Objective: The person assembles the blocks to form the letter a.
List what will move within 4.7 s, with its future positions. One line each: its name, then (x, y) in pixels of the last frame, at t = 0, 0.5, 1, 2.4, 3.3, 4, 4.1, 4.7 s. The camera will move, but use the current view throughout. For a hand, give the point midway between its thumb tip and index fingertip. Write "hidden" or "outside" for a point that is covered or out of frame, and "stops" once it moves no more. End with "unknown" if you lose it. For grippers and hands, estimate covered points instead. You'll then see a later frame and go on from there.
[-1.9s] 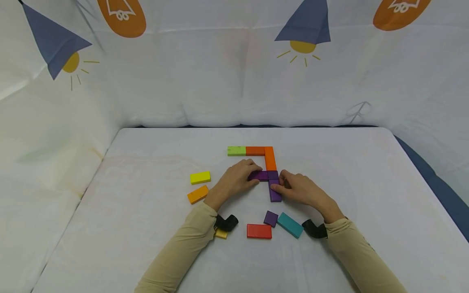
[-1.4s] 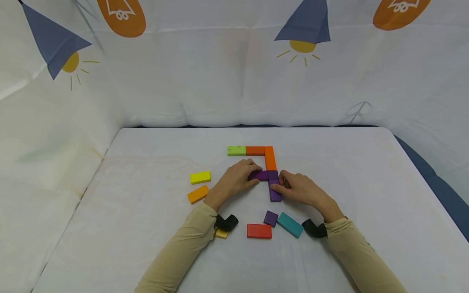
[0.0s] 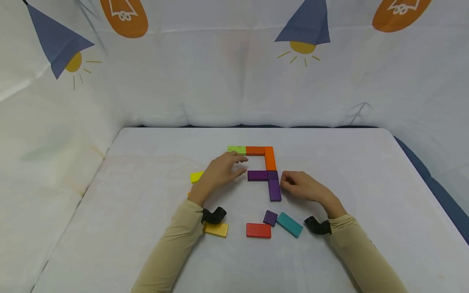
bright yellow block: (197, 177) (197, 177) (197, 177) (201, 177) (206, 175) (210, 175) (211, 175) (215, 176)
left hand: (247, 168) (218, 170) (207, 174) (206, 178) (211, 176) (214, 176) (215, 176) (219, 176)

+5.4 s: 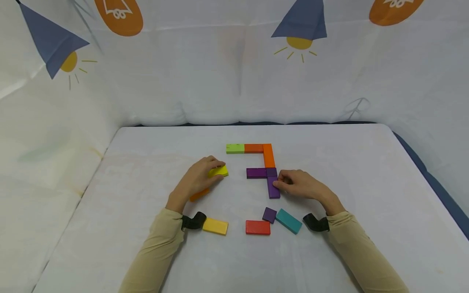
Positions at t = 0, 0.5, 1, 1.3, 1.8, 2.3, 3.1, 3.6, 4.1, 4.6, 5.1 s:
bright yellow block: (219, 172) (219, 171) (221, 172) (223, 173) (227, 174) (228, 174) (232, 175) (233, 174) (236, 175) stops
left hand: (224, 172) (223, 172) (226, 173) (228, 174) (231, 176) (234, 176) (237, 176) (239, 176) (241, 176) stops

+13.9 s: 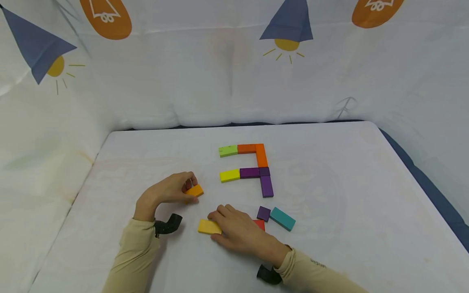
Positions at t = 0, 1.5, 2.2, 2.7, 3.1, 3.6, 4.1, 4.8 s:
light orange block: (194, 191) (199, 186) (205, 185) (207, 185) (206, 186) (206, 187) (206, 187) (210, 187)
golden yellow block: (210, 227) (216, 224) (219, 222) (219, 221) (220, 219) (222, 216) stops
left hand: (195, 195) (203, 189) (210, 187) (212, 185) (208, 182) (205, 185) (205, 185) (209, 187)
right hand: (209, 232) (216, 228) (219, 226) (219, 225) (219, 224) (221, 222) stops

